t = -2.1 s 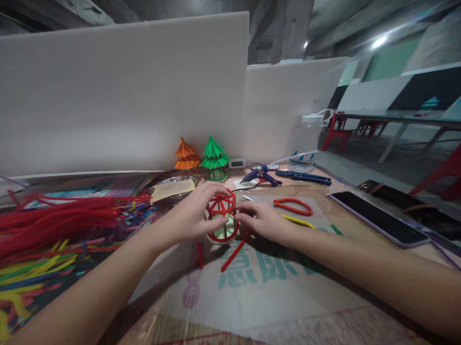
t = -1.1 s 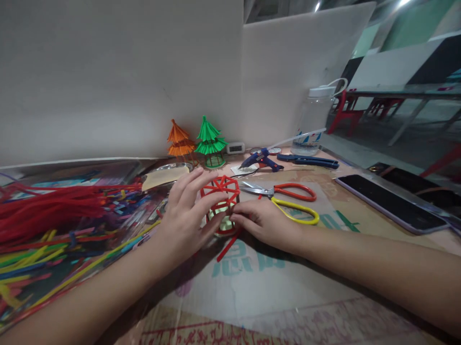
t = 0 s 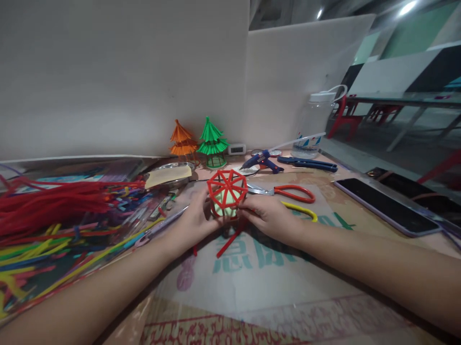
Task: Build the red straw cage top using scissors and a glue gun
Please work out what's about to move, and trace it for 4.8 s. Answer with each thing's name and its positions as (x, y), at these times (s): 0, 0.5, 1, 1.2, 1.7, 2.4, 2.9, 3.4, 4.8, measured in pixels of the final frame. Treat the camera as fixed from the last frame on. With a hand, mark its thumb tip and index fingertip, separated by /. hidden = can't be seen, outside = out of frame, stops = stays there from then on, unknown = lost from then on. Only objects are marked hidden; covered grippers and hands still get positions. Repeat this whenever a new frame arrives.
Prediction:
left hand: (231, 215)/(225, 188) (216, 208)/(214, 185) (215, 205)/(212, 183) (214, 206)/(212, 183) (220, 208)/(214, 180) (220, 210)/(214, 182) (221, 209)/(214, 183) (224, 211)/(217, 182) (225, 210)/(218, 186)
right hand: (239, 211)/(236, 215) (240, 202)/(240, 206) (235, 203)/(238, 205) (235, 205)/(240, 205) (249, 196)/(239, 185) (249, 195)/(239, 195) (249, 199)/(238, 198) (259, 191)/(246, 188) (248, 212)/(251, 212)

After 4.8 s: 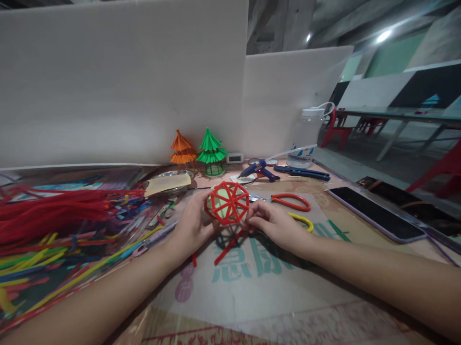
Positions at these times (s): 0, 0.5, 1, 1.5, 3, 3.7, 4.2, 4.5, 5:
red pipe-cleaner cage with pale green base: (228, 204) (230, 202) (241, 211) (236, 219) stops
left hand: (224, 218)/(217, 194) (225, 221)/(218, 196) (220, 217)/(226, 205) (223, 220)/(225, 222) (218, 201)/(215, 212) (223, 212)/(222, 217) (215, 204)/(212, 212) (222, 209)/(231, 218) (224, 217)/(223, 221)
right hand: (246, 219)/(249, 220) (242, 224)/(237, 225) (251, 228)/(241, 233) unknown

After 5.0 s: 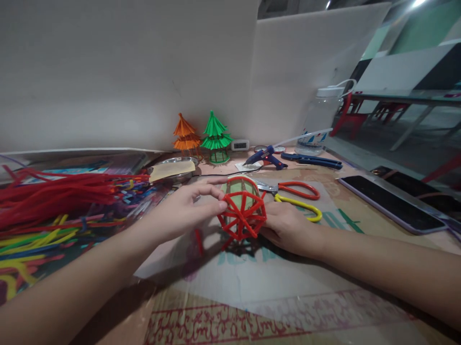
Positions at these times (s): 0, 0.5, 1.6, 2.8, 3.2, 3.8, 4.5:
left hand: (230, 203)/(229, 207) (232, 200)/(231, 211) (217, 189)/(216, 194) (226, 200)/(225, 213) (232, 209)/(224, 228) (223, 191)/(211, 203) (216, 189)/(218, 198)

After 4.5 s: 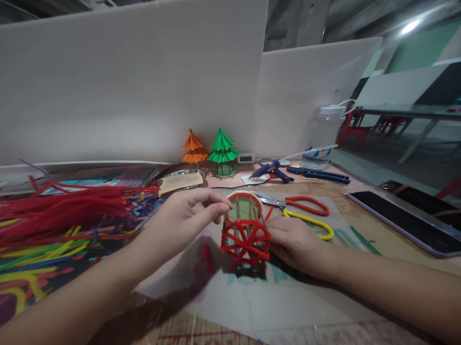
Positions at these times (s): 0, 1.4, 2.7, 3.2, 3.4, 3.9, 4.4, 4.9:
red pipe-cleaner cage with pale green base: (245, 229) (246, 206) (243, 209) stops
left hand: (227, 204)/(229, 214) (225, 205)/(225, 206) (240, 229)/(235, 209) (234, 226)/(234, 204) stops
right hand: (262, 241)/(255, 246) (263, 211)/(258, 205) (262, 215)/(256, 209) (276, 210)/(267, 194) (275, 213)/(264, 198) (273, 217)/(265, 199) (272, 220)/(261, 205) (275, 194)/(268, 188)

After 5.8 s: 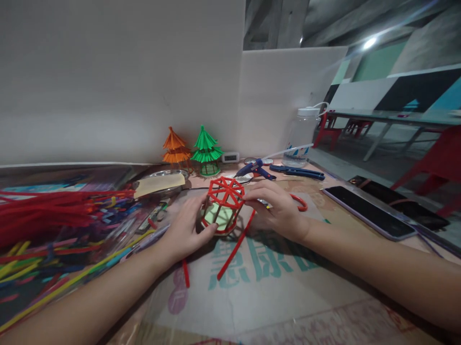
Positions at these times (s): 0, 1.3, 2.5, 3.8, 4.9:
right hand: (248, 201)/(243, 202) (247, 202)/(244, 202) (237, 206)/(228, 206) (243, 200)/(239, 193) (257, 188)/(252, 185)

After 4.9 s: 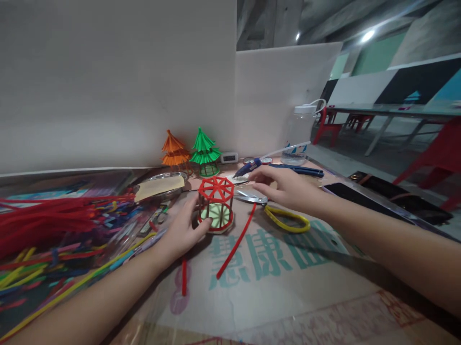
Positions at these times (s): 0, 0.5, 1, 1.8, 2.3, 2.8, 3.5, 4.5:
red pipe-cleaner cage with pale green base: (216, 204) (218, 206) (216, 204) (223, 216) (222, 217) (219, 208) (217, 204) (219, 204)
scissors with red and yellow handles: (274, 207) (273, 206) (287, 180) (280, 204) (280, 205) (283, 189) (279, 195) (278, 192)
left hand: (211, 217)/(209, 196) (215, 220)/(213, 201) (215, 220)/(213, 197) (215, 230)/(219, 209) (216, 232)/(219, 211) (215, 221)/(213, 205) (214, 217)/(210, 198) (214, 220)/(211, 198)
right hand: (255, 188)/(250, 186) (279, 211)/(265, 199) (282, 188)/(273, 170) (266, 211)/(262, 196) (268, 212)/(262, 198) (268, 197)/(270, 183) (271, 201)/(266, 185) (273, 199)/(265, 185)

